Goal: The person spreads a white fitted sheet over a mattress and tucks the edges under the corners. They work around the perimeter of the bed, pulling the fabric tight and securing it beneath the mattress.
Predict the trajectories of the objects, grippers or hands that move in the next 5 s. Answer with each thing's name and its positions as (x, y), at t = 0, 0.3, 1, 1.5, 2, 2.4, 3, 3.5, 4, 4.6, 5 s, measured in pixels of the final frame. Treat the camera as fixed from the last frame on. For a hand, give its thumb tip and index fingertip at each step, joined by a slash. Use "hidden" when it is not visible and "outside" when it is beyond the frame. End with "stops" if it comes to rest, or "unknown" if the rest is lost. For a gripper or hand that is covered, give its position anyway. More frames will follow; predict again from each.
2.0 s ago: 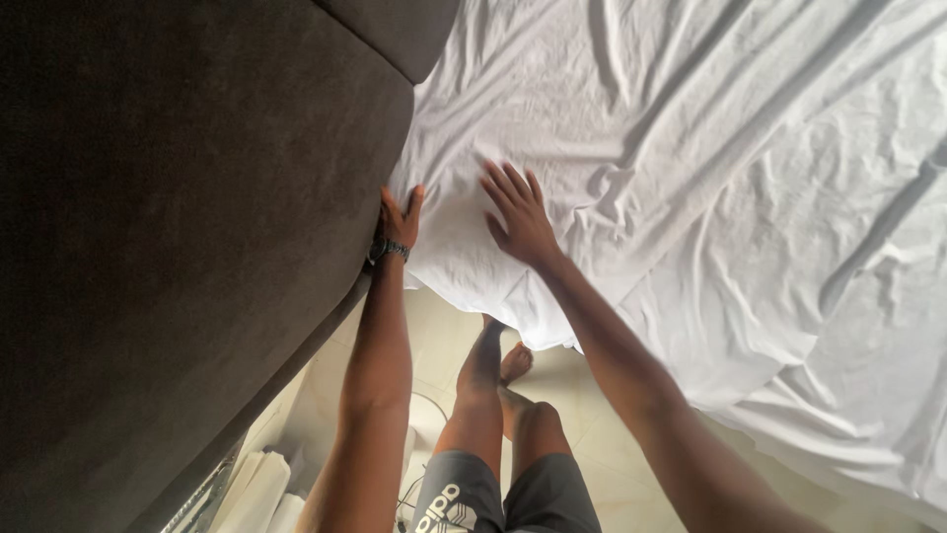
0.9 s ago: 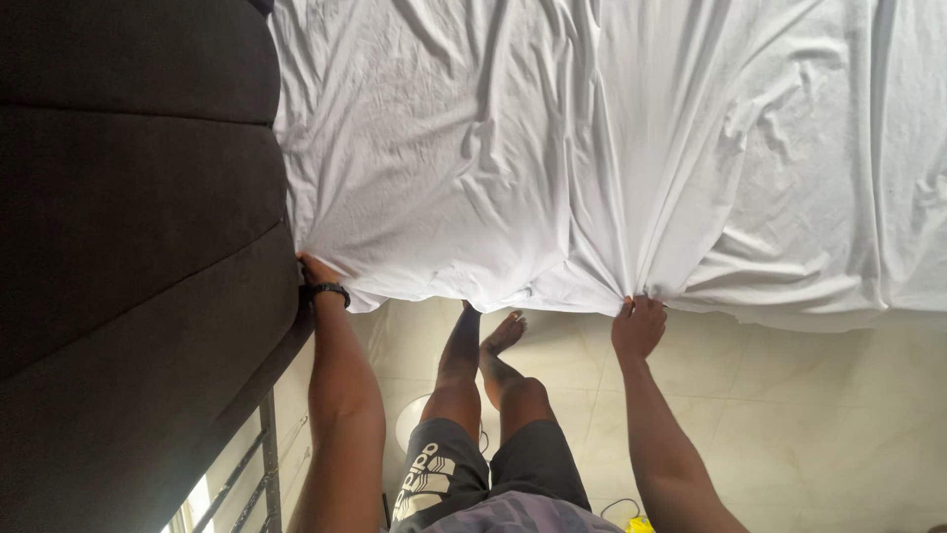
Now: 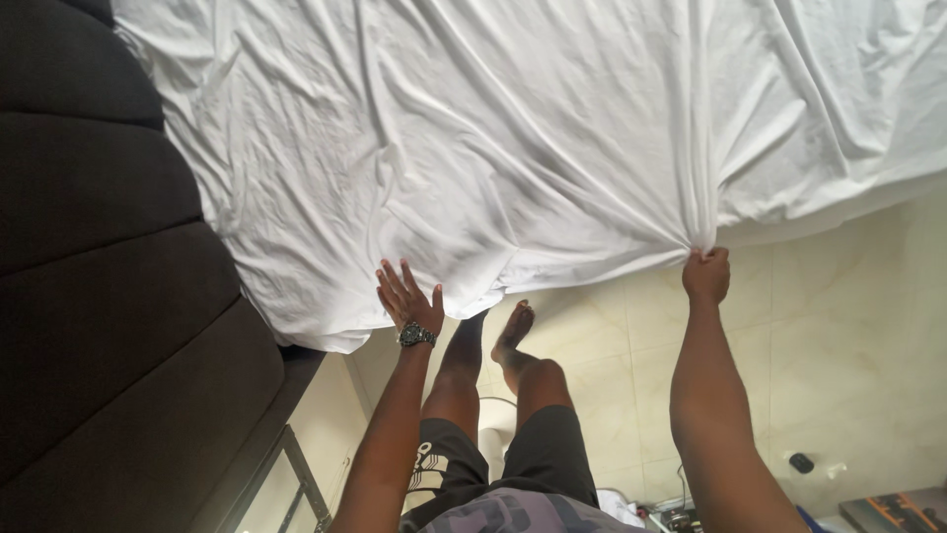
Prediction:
white bed sheet: (518, 133) (509, 124) (577, 109) (615, 66) (685, 2) outside outside (795, 17) (862, 10) outside outside
left hand: (440, 287)/(399, 260) (499, 293)/(480, 272) (546, 297)/(528, 285) (637, 281)/(622, 256) (667, 261)/(626, 242) (686, 251)/(637, 252) (760, 243)/(732, 233) (850, 255)/(824, 245) (886, 233)/(871, 216) outside/(937, 189) outside
right hand: (697, 243)/(711, 249) (714, 218)/(748, 222) (827, 230)/(823, 241) (784, 249)/(788, 244) (887, 178)/(909, 156) (901, 178)/(888, 173) outside outside outside outside outside

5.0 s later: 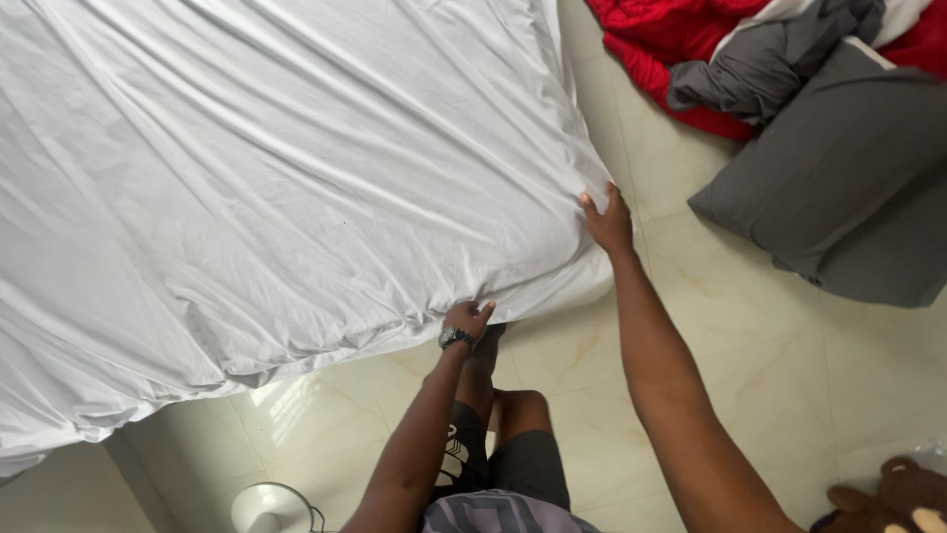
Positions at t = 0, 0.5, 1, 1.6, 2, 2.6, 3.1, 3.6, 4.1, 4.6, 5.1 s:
white bed sheet: (266, 185) (255, 178) (302, 191) (367, 193) (359, 165) (359, 114) (373, 118) (396, 109) (366, 95) (295, 57) outside
left hand: (492, 304)/(477, 308) (513, 277)/(518, 290) (568, 249)/(574, 263) (589, 230)/(592, 247) (579, 230)/(586, 235) (590, 233)/(601, 246) (584, 261)/(582, 287) (598, 245)/(617, 264) (571, 175)/(534, 208) (546, 36)/(492, 73) outside/(484, 58)
right hand: (582, 197)/(610, 180) (606, 165)/(617, 165) (567, 168)/(570, 163) (596, 130)/(599, 113) (564, 94)/(564, 71) (531, 15)/(537, 25) outside outside outside outside outside

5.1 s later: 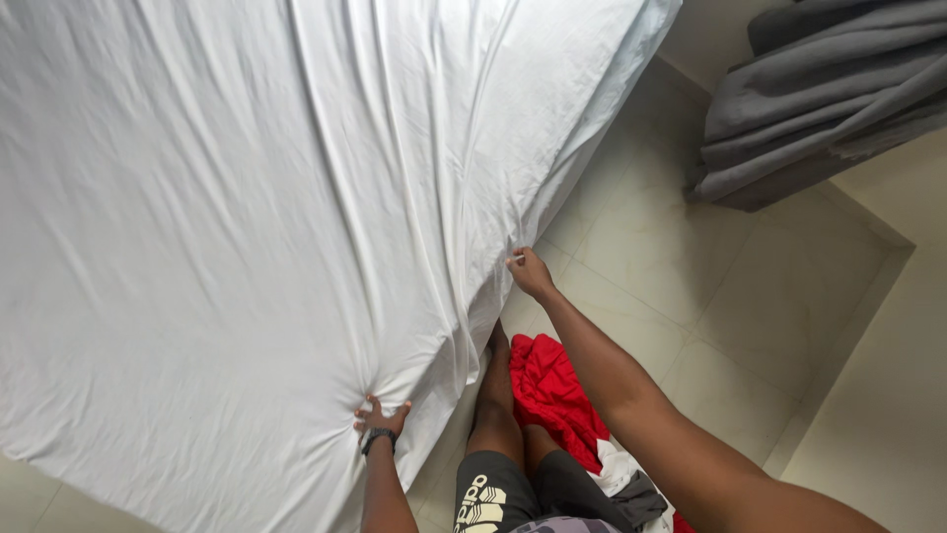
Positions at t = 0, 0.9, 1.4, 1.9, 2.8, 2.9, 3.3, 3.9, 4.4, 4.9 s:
white bed sheet: (266, 222) (270, 204) (272, 186) (285, 141) (311, 119) (327, 105) (344, 109) (349, 111) (350, 116) (344, 131)
left hand: (416, 395)/(366, 385) (405, 364)/(350, 385) (468, 297)/(433, 271) (517, 243)/(491, 225) (573, 177)/(547, 163) (572, 176)/(546, 164) (585, 171)/(559, 160) (577, 166)/(551, 157) (585, 166)/(557, 158) (579, 182)/(550, 178)
right hand: (506, 260)/(515, 251) (557, 198)/(557, 198) (590, 178)/(596, 178) (581, 76)/(601, 68) (662, 23)/(669, 28) outside outside outside outside (588, 39)/(570, 3)

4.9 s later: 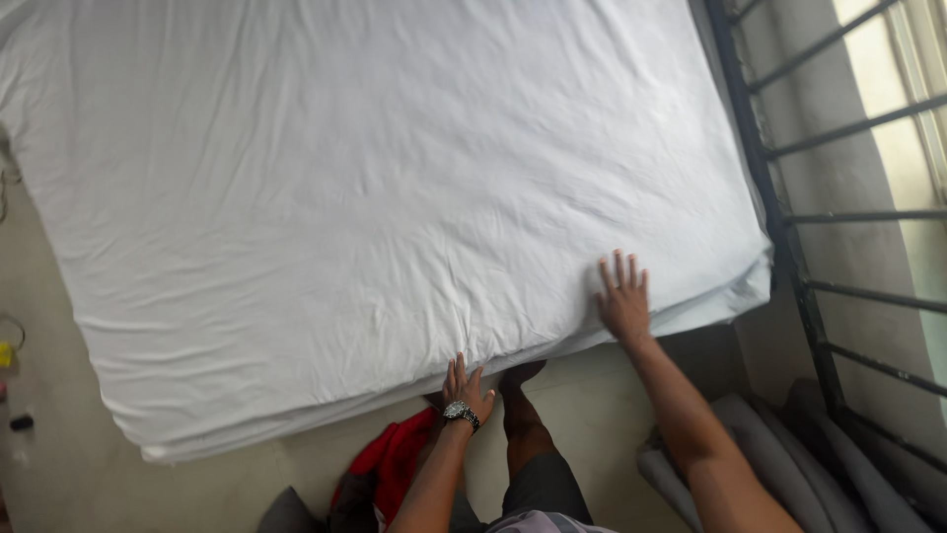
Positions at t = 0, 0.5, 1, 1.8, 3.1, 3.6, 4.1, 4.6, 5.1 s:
white bed sheet: (400, 185) (402, 194) (391, 200) (391, 200) (474, 262) (481, 262) (479, 256) stops
left hand: (490, 394)/(479, 367) (460, 422)/(444, 396) (425, 439)/(408, 414) (437, 485)/(423, 458) (623, 363)/(623, 344) (640, 333)/(629, 299) (644, 381)/(649, 344) (633, 339)/(626, 302) (644, 375)/(643, 336)
right hand: (597, 295)/(603, 259) (601, 310)/(621, 269) (567, 335)/(575, 315) (510, 405)/(515, 375) (680, 313)/(694, 294) (706, 318)/(715, 298) (697, 290)/(697, 276) (724, 321)/(741, 300) (704, 280)/(712, 273)

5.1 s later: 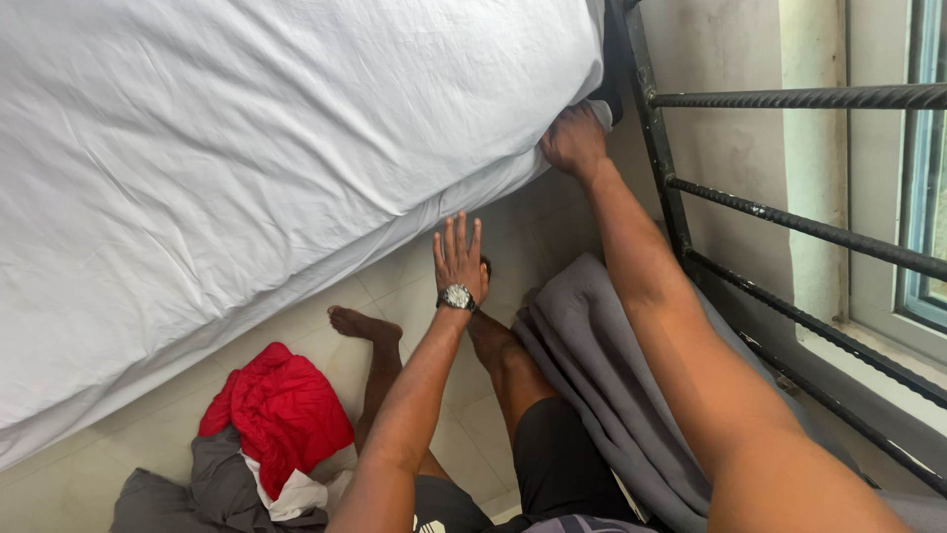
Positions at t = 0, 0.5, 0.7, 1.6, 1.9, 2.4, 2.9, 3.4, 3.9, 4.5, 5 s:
white bed sheet: (266, 141) (257, 150) (261, 149) (248, 153) (258, 151) (248, 156) (227, 179) (227, 182) (237, 176) (256, 162) (266, 165)
left hand: (483, 267)/(473, 220) (461, 256)/(452, 208) (457, 253)/(448, 204) (489, 255)/(488, 209) (482, 214)/(467, 173) (480, 209)/(466, 168) (456, 273)/(444, 239) (425, 244)/(400, 213) (437, 242)/(402, 208) (473, 237)/(455, 187) (479, 216)/(452, 176)
right hand: (539, 130)/(549, 118) (579, 172)/(611, 140) (548, 163)/(562, 147) (512, 162)/(522, 148) (509, 161)/(518, 145) (492, 199)/(490, 188) (465, 186)/(450, 186) (498, 192)/(501, 170) (493, 154)/(493, 118) (511, 194)/(516, 172) (480, 160)/(484, 151)

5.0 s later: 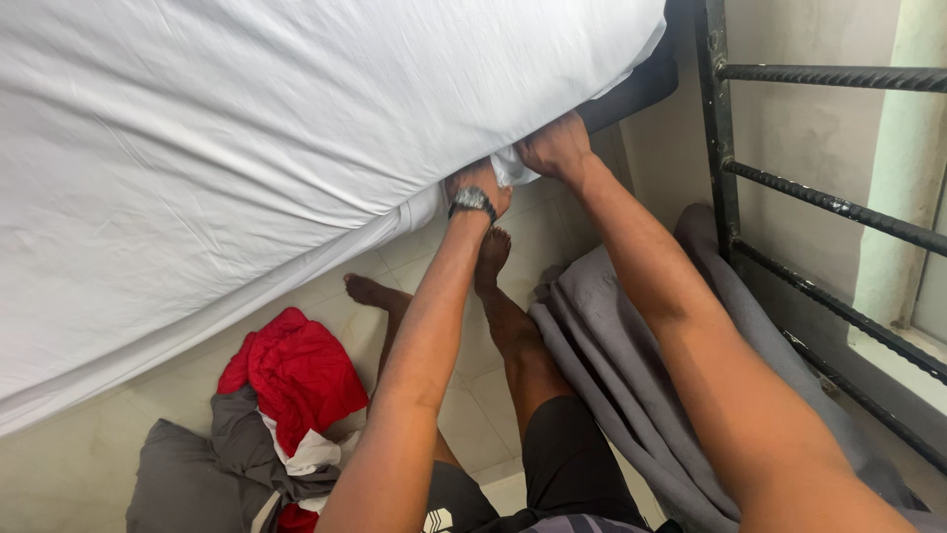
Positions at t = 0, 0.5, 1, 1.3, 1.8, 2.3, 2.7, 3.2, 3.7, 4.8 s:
white bed sheet: (281, 126) (262, 140) (265, 140) (257, 149) (254, 160) (278, 159) (238, 172) (238, 184) (239, 194) (247, 191)
left hand: (508, 189)/(480, 144) (470, 236)/(452, 184) (468, 209)/(443, 161) (449, 209)/(447, 164) (471, 225)/(461, 216) (431, 206)/(423, 203) (399, 217)/(382, 210) (407, 207)/(405, 208) (426, 257)/(399, 210) (478, 209)/(446, 168)
right hand: (513, 128)/(517, 118) (522, 148)/(532, 139) (522, 168)/(524, 173) (483, 209)/(463, 182) (448, 167)/(452, 151) (448, 172)/(454, 147) (452, 244)/(442, 212) (420, 194)/(430, 190) (418, 203)/(423, 190) (475, 164)/(485, 145)

